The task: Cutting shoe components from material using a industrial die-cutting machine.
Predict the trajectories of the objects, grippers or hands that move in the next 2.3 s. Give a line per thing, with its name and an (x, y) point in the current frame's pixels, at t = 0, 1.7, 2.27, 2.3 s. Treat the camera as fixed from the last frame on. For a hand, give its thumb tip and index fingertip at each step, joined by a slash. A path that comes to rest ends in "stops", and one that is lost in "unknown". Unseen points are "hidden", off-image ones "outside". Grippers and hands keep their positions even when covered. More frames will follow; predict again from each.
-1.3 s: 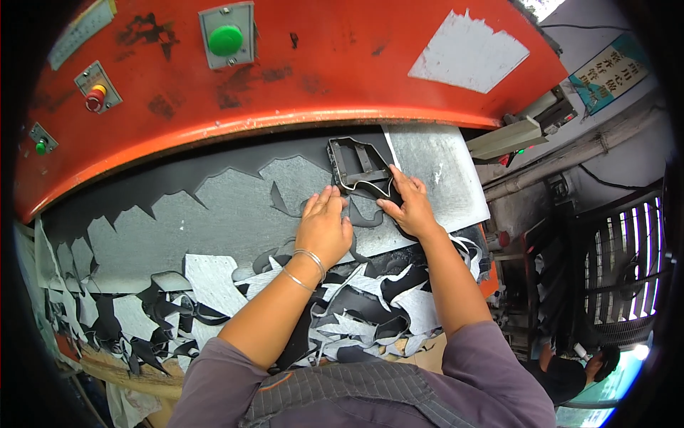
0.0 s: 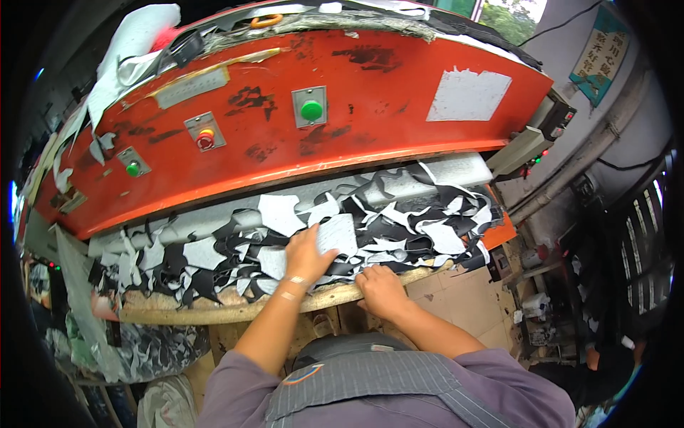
stack of grey cut shoe pieces: (336, 235) (371, 236) (328, 271) (335, 278)
left hand: (333, 253)/(316, 227) (366, 236)/(355, 232) (317, 285)/(314, 275) (322, 290)/(323, 277)
right hand: (363, 303)/(362, 284) (416, 260)/(407, 237) (388, 171)/(388, 145) (391, 169)/(388, 144)

